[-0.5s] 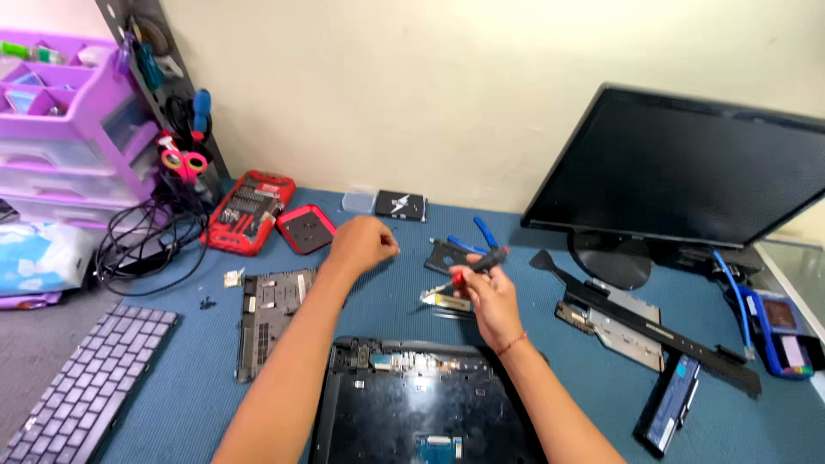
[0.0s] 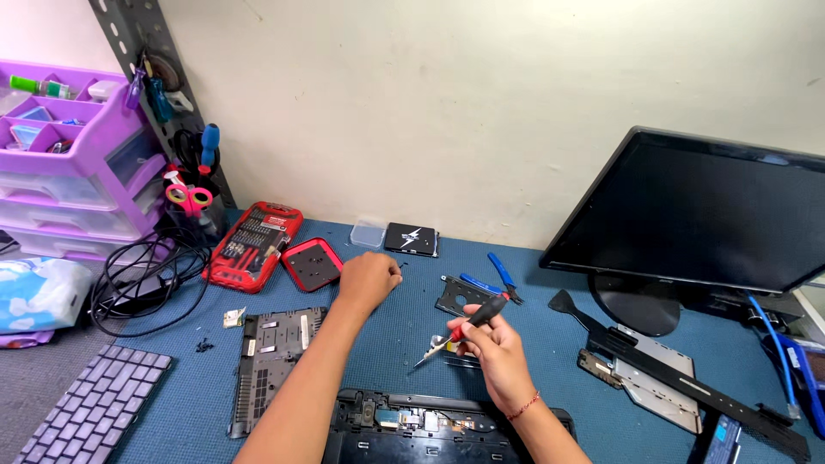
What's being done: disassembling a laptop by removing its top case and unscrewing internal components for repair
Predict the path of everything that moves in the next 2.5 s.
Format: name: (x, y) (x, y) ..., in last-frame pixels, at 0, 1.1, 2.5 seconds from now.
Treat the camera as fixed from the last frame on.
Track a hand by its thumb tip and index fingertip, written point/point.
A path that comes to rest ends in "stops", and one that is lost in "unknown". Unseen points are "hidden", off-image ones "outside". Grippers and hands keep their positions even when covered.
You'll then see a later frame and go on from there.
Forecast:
red and black screwdriver: (464, 327) (486, 312) (479, 321)
left hand: (396, 277)/(394, 282) (405, 354)/(404, 334) (389, 277)/(390, 278)
right hand: (464, 326)/(463, 312) (484, 310)/(491, 294) (475, 320)/(478, 302)

